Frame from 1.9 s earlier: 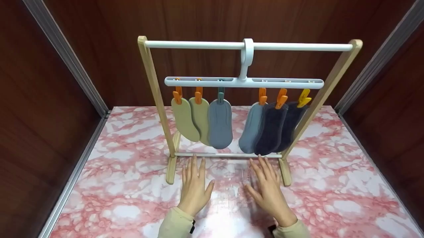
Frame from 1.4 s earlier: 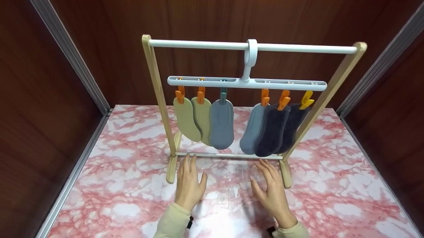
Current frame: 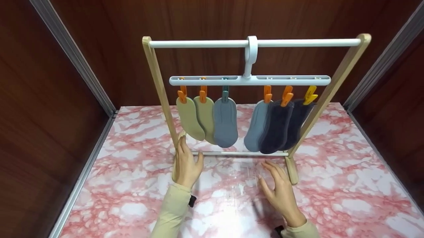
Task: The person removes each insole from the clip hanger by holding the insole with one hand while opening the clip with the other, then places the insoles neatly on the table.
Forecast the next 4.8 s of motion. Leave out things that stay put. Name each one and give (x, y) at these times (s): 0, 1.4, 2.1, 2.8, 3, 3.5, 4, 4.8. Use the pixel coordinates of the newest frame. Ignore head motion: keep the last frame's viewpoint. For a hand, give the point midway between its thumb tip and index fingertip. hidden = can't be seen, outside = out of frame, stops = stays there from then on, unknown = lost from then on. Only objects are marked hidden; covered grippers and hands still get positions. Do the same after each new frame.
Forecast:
left hand: (195, 141) (193, 120) (191, 118) (193, 122) stops
right hand: (264, 168) (266, 170) (265, 170) (259, 167) (256, 164) (245, 152) (234, 140) (214, 123)

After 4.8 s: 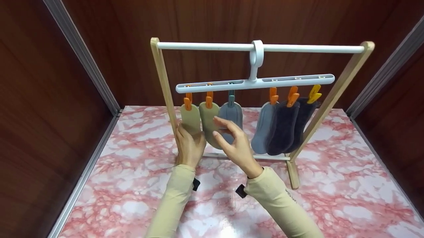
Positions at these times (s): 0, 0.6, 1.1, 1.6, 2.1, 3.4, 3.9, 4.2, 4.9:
beige insole: (191, 122) (191, 122) (190, 122) (188, 123) (188, 122) (189, 128) (190, 132) (188, 133) (186, 137)
left hand: (195, 126) (196, 126) (196, 127) (197, 126) (196, 128) (194, 131) (194, 137) (192, 138) (191, 141)
right hand: (217, 124) (207, 117) (199, 108) (194, 103) (191, 98) (192, 94) (191, 93) stops

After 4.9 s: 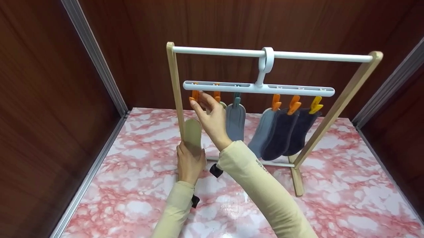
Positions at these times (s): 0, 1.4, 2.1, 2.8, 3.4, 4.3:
beige insole: (193, 139) (199, 156) (202, 172) (206, 186) (206, 192) (206, 197)
left hand: (197, 143) (202, 155) (202, 164) (207, 177) (208, 181) (207, 183)
right hand: (198, 96) (213, 109) (220, 115) (225, 119) (227, 122) (231, 123)

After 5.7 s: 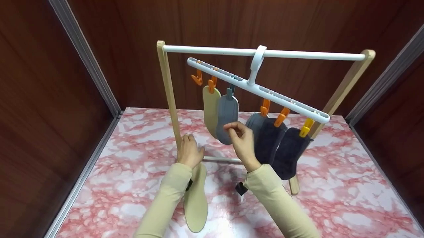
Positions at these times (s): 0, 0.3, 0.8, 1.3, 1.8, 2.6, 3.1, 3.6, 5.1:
beige insole: (211, 112) (211, 112) (211, 112) (211, 112) (211, 112) (209, 114) (209, 118) (208, 122) (209, 130)
left hand: (201, 140) (202, 131) (203, 123) (206, 117) (209, 108) (210, 109) (210, 114) (208, 120) (207, 124)
right hand: (231, 126) (233, 126) (233, 127) (232, 129) (232, 129) (232, 130) (232, 130) (231, 130) (217, 102)

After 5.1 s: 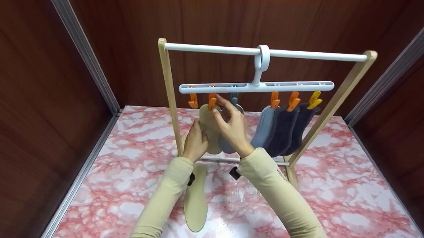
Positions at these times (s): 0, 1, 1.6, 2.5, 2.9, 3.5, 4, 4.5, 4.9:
beige insole: (210, 129) (211, 130) (211, 133) (207, 141) (204, 142) (204, 143) (204, 144) (201, 146) (197, 150)
left hand: (207, 124) (208, 125) (207, 129) (204, 139) (201, 140) (201, 139) (201, 140) (197, 143) (194, 146)
right hand: (218, 102) (215, 99) (215, 98) (211, 97) (211, 95) (209, 95) (207, 98) (207, 105) (206, 115)

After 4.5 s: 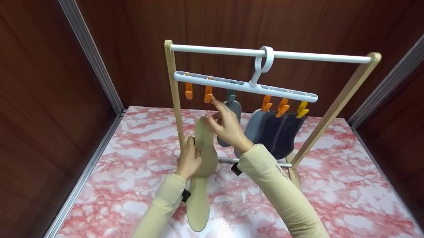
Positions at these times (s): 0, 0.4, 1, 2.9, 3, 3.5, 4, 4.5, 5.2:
beige insole: (205, 145) (202, 150) (201, 165) (200, 196) stops
left hand: (202, 142) (199, 145) (197, 156) (197, 182) (198, 182) (200, 181) (198, 178) (199, 181) (206, 158)
right hand: (212, 105) (212, 115) (217, 126) (223, 132) (223, 132) (222, 132) (226, 132) (226, 131) (231, 129)

